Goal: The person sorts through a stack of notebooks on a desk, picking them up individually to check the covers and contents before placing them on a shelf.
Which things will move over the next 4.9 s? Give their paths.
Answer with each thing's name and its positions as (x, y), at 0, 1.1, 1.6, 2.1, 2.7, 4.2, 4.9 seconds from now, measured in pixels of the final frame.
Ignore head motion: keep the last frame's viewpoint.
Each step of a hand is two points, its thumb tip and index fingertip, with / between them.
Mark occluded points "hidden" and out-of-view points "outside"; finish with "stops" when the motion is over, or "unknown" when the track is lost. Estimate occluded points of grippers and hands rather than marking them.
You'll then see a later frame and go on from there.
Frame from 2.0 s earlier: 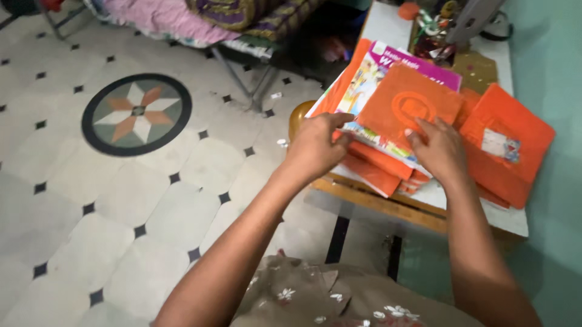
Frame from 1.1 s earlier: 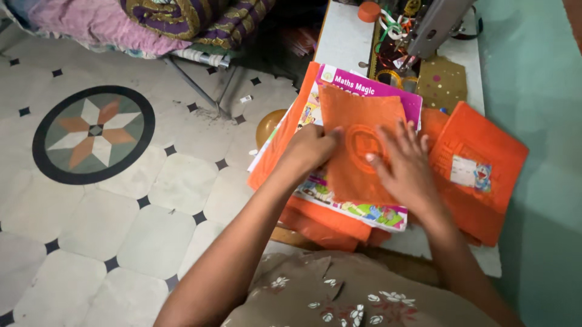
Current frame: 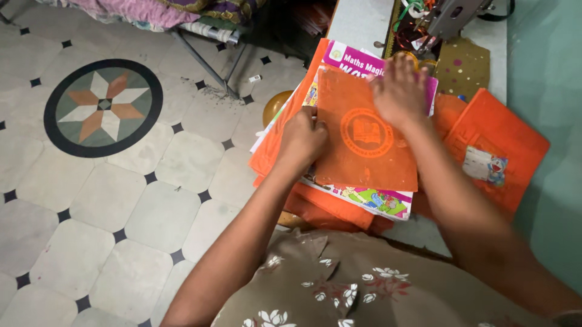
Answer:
small orange notebook with worn cartoon label: (366, 132) (401, 101) (369, 134) (362, 135) (365, 133) (353, 119) (372, 163)
left hand: (321, 122)/(317, 112) (339, 92)/(353, 85) (330, 139)/(325, 105) (321, 135)/(319, 105) (318, 135)/(314, 104) (309, 127)/(307, 96) (306, 204)/(270, 162)
right hand: (370, 72)/(388, 54) (415, 135)/(422, 119) (358, 205)/(345, 216) (373, 163)/(387, 128) (374, 106)/(389, 77) (381, 158)/(383, 123) (425, 172)/(396, 126)

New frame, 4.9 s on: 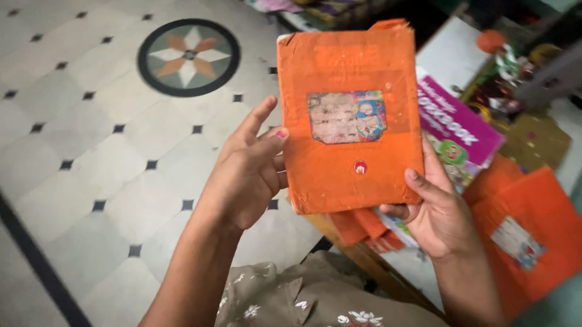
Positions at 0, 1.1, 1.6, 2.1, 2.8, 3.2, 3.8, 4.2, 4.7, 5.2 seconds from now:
right hand: (411, 171)/(409, 128) outside unknown

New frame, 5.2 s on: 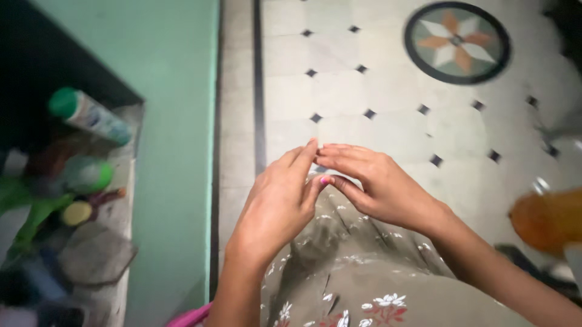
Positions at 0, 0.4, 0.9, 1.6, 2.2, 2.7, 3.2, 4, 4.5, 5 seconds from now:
left hand: (323, 180)/(314, 142) (374, 193)/(376, 156) outside outside outside outside outside outside outside outside
right hand: (330, 182)/(318, 156) (397, 194)/(390, 171) outside outside outside outside outside outside outside outside

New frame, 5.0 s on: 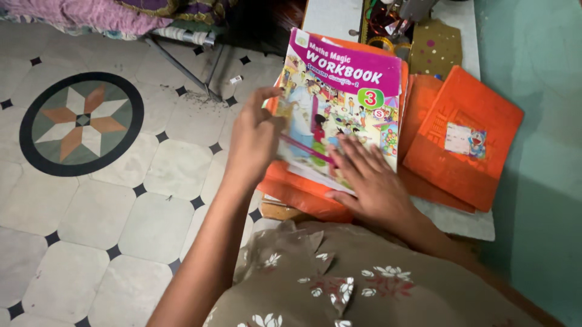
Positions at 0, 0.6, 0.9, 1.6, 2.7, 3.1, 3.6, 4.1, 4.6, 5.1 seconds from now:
pink Maths Magic workbook: (338, 111) (345, 105) (323, 116) (328, 119) (318, 118) (324, 111) (329, 115) (340, 135) (216, 249) outside
left hand: (277, 116)/(273, 91) (235, 101)/(267, 93) (273, 129)/(271, 108) (273, 133)/(259, 104) (264, 128)/(263, 108) (254, 117)/(262, 107) (253, 119)/(265, 99) (161, 225)/(177, 145) outside/(114, 299) outside
right hand: (329, 189)/(331, 143) (425, 110)/(414, 91) (344, 114)/(355, 83) (265, 103)/(249, 84) (346, 97)/(354, 73) (263, 175)/(261, 134) (385, 177)/(376, 137) (419, 149)/(404, 121) (298, 231)/(279, 186) outside

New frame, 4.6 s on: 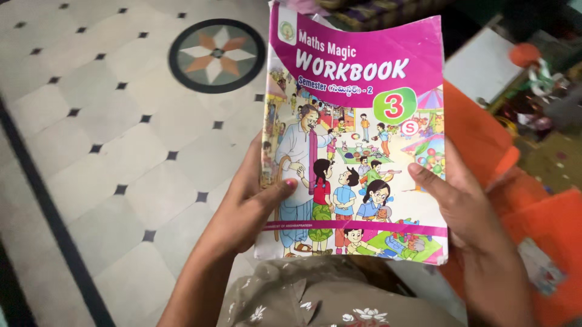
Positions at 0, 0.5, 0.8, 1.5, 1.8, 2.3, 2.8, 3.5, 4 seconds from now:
pink Maths Magic workbook: (353, 136) (102, 232) hidden hidden hidden hidden hidden hidden hidden
left hand: (294, 181)/(280, 126) outside/(60, 241) outside unknown
right hand: (416, 162)/(412, 131) (250, 171)/(234, 137) (33, 264)/(5, 226) outside outside unknown

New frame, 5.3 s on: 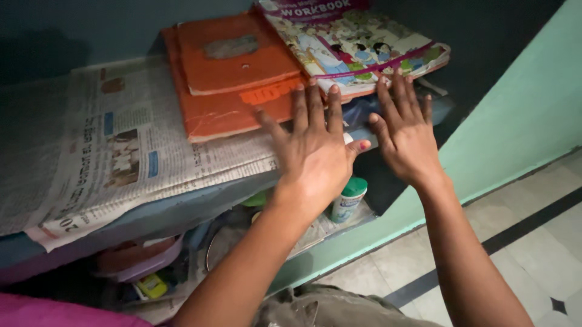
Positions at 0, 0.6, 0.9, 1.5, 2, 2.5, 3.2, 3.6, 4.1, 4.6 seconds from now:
small orange notebook with worn cartoon label: (235, 52) (235, 52) (235, 52) hidden hidden hidden outside hidden hidden hidden
pink Maths Magic workbook: (347, 41) (320, 61) (320, 61) (320, 61) hidden hidden hidden hidden hidden hidden
left hand: (362, 138)/(332, 84) (312, 141)/(291, 90) (228, 121)/(205, 88) (223, 137)/(209, 115) (311, 307)/(319, 293) unknown
right hand: (372, 116)/(382, 79) (356, 152)/(364, 113) (355, 169)/(361, 133) (418, 279)/(431, 249) outside outside unknown

